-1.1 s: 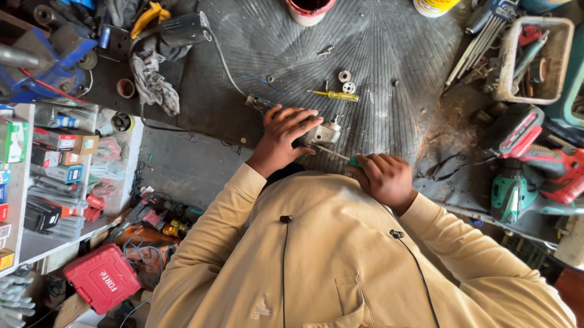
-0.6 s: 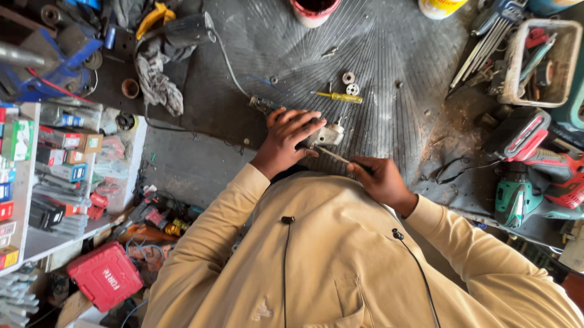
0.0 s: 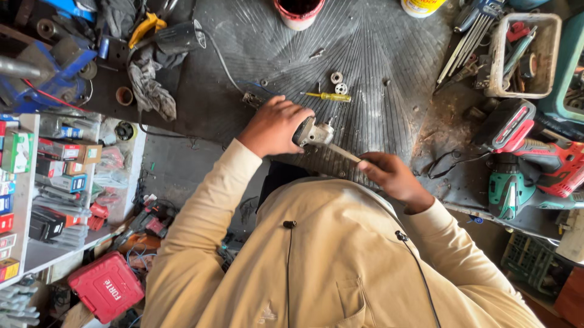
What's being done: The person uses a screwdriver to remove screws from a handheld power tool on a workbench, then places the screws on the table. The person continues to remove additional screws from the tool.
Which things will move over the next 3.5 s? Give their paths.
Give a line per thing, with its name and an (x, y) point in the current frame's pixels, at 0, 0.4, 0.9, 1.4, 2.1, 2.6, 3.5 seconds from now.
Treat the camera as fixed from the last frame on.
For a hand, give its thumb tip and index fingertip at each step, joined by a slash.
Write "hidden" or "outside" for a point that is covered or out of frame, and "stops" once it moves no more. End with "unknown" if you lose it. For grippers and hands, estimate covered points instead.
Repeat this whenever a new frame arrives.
green-handled screwdriver: (360, 161) (394, 130) (352, 136) (343, 142) (345, 170) (343, 173) (353, 171)
small screw: hidden hidden hidden hidden (300, 158) (303, 161) (315, 155)
left hand: (300, 152)/(311, 114) (319, 162)/(314, 122) (313, 157)/(317, 122) (324, 85)/(320, 86) (292, 158)/(295, 148) (297, 161)/(300, 155) (309, 155)/(315, 157)
right hand: (361, 165)/(359, 167) (371, 140)/(381, 144) (329, 158)/(341, 134) (326, 155)/(337, 136) (353, 180)/(351, 167) (347, 182)/(347, 168) (355, 180)/(355, 167)

